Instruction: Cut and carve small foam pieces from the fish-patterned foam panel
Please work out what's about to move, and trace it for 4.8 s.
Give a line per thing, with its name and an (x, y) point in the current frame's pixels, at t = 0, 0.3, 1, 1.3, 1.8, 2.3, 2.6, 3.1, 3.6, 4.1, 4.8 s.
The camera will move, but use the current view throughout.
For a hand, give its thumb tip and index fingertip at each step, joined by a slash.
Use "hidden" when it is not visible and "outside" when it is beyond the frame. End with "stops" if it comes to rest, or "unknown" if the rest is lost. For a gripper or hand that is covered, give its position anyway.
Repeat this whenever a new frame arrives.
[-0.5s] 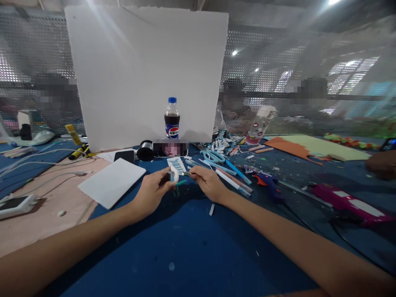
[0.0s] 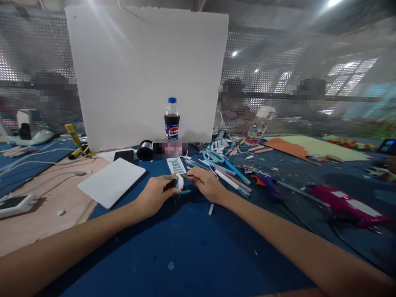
small light-blue and white foam piece: (179, 182) (178, 181) (177, 181) (176, 180) (174, 180) (172, 177) (172, 177) (174, 179) (173, 177) (181, 182) (177, 182)
green craft knife: (186, 177) (187, 176) (187, 176) (192, 165) (187, 175) (183, 180) (183, 180) (183, 181) (183, 179) (186, 175) (194, 166)
left hand: (178, 188)/(179, 191) (181, 187)/(180, 178) (178, 188)/(180, 184) (178, 186)/(178, 184) (179, 185)/(176, 181) (177, 183)/(173, 179) (177, 183)/(176, 177) (180, 186)/(180, 180) (178, 185)/(181, 179) (181, 192)/(175, 188) (178, 191)/(177, 171)
right hand: (189, 176)/(188, 181) (189, 175)/(188, 180) (189, 175)/(188, 180) (194, 167)/(195, 176) (191, 174)/(190, 180) (188, 178)/(187, 184) (188, 178)/(187, 183) (188, 179)/(188, 185) (189, 177)/(189, 184) (189, 172)/(191, 182) (194, 169)/(192, 174)

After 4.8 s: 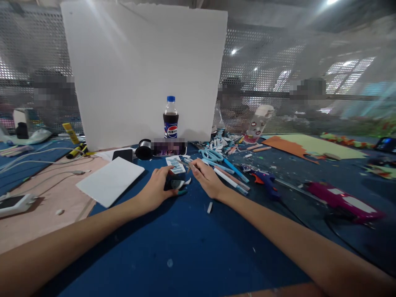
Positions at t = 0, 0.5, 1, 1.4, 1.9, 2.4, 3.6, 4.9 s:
small light-blue and white foam piece: (176, 181) (176, 177) (176, 173) (179, 171) (179, 171) (179, 172) (178, 173) (178, 175)
green craft knife: (193, 164) (201, 160) (193, 167) (197, 165) (195, 165) stops
left hand: (177, 189)/(176, 169) (174, 181)/(179, 169) (171, 180)/(173, 158) (173, 181)/(171, 155) (174, 182)/(172, 156) (174, 181)/(173, 158) (170, 181)/(173, 158) (176, 186)/(175, 158)
right hand: (192, 167)/(191, 172) (189, 167)/(194, 167) (184, 176)/(189, 180) (186, 173)/(194, 177) (185, 174)/(196, 178) (187, 174)/(195, 177) (186, 176)/(189, 176) (185, 178)/(189, 179)

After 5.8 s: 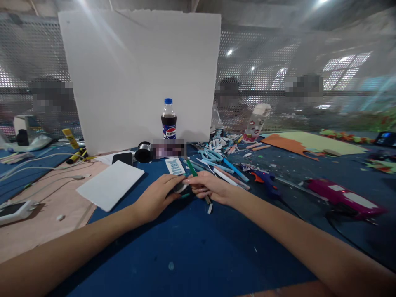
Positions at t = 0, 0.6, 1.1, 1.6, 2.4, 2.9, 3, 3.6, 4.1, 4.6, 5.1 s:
small light-blue and white foam piece: (181, 186) (177, 186) (171, 177) (172, 180) (173, 179) (173, 179) (174, 180) (173, 178) (174, 183) (172, 178) (176, 183)
green craft knife: (192, 168) (190, 170) (191, 170) (183, 180) (182, 181) (182, 182) (182, 182) (184, 177) (184, 181) (184, 177) (185, 181)
left hand: (178, 192)/(186, 178) (178, 191)/(181, 176) (175, 184)/(174, 172) (178, 187)/(173, 176) (176, 185)/(175, 175) (176, 186)/(175, 175) (176, 187)/(176, 176) (177, 185)/(175, 170) (178, 190)/(177, 176) (175, 184)/(175, 167) (179, 189)/(181, 172)
right hand: (183, 182)/(195, 182) (182, 181)/(189, 185) (191, 169)/(195, 181) (188, 178)/(194, 187) (187, 180)/(188, 185) (188, 179)/(191, 184) (188, 179)/(192, 184) (188, 177)/(192, 186) (186, 179)/(190, 188) (188, 177)/(190, 185) (186, 180)/(190, 187)

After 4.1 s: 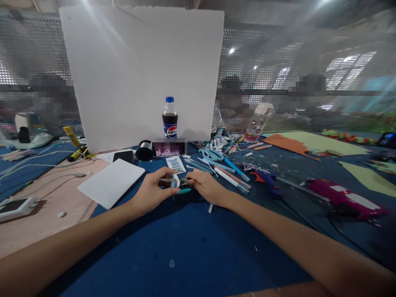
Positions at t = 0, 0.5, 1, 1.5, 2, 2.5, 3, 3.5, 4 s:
small light-blue and white foam piece: (175, 181) (173, 176) (177, 182) (175, 181) (178, 180) (176, 178) (174, 177) (177, 179) (173, 174)
left hand: (179, 189)/(178, 175) (176, 183)/(176, 166) (180, 188)/(183, 171) (177, 187)/(181, 169) (181, 189)/(182, 179) (178, 184)/(180, 177) (176, 182)/(178, 177) (179, 187)/(182, 183) (175, 181)/(180, 175)

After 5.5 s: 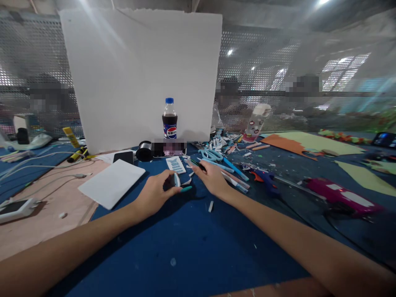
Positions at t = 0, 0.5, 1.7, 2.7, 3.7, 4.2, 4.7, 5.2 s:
green craft knife: (197, 164) (187, 177) (186, 174) (191, 170) (195, 165) (193, 178) (192, 169) (192, 169)
left hand: (179, 186)/(177, 177) (179, 186)/(179, 176) (176, 185)/(182, 173) (177, 189)/(178, 164) (182, 190)/(173, 180) (183, 192)/(168, 183) (177, 187)/(175, 174) (174, 182)/(174, 173)
right hand: (191, 166)/(203, 174) (192, 179)/(195, 183) (190, 176)/(192, 181) (189, 174)/(194, 179) (191, 167)/(194, 174) (181, 186)/(180, 188) (185, 179)/(183, 178) (186, 180)/(184, 177)

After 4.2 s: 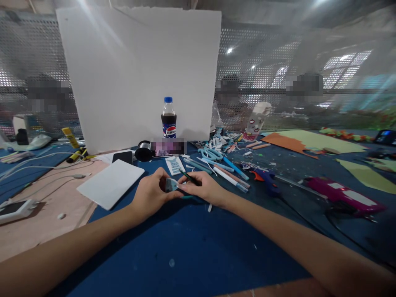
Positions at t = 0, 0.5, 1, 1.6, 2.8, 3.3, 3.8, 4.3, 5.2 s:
small light-blue and white foam piece: (171, 185) (175, 179) (175, 176) (181, 207) hidden hidden hidden hidden hidden
green craft knife: (192, 178) (191, 168) (191, 169) (194, 168) (191, 169) (189, 170) (192, 168) (198, 170) (202, 175)
left hand: (182, 192)/(167, 183) (176, 187)/(174, 174) (173, 181)/(173, 173) (168, 177)/(172, 169) (169, 176)/(177, 172) (170, 175)/(173, 172) (174, 179)/(174, 182) (170, 181)/(174, 171) (180, 191)/(177, 178)
right hand: (180, 186)/(179, 188) (184, 179)/(182, 178) (185, 180)/(183, 177) (187, 171)/(189, 176) (183, 178)/(189, 180) (180, 182)/(185, 183) (184, 177)/(183, 175) (190, 172)/(189, 172) (192, 158)/(197, 168)

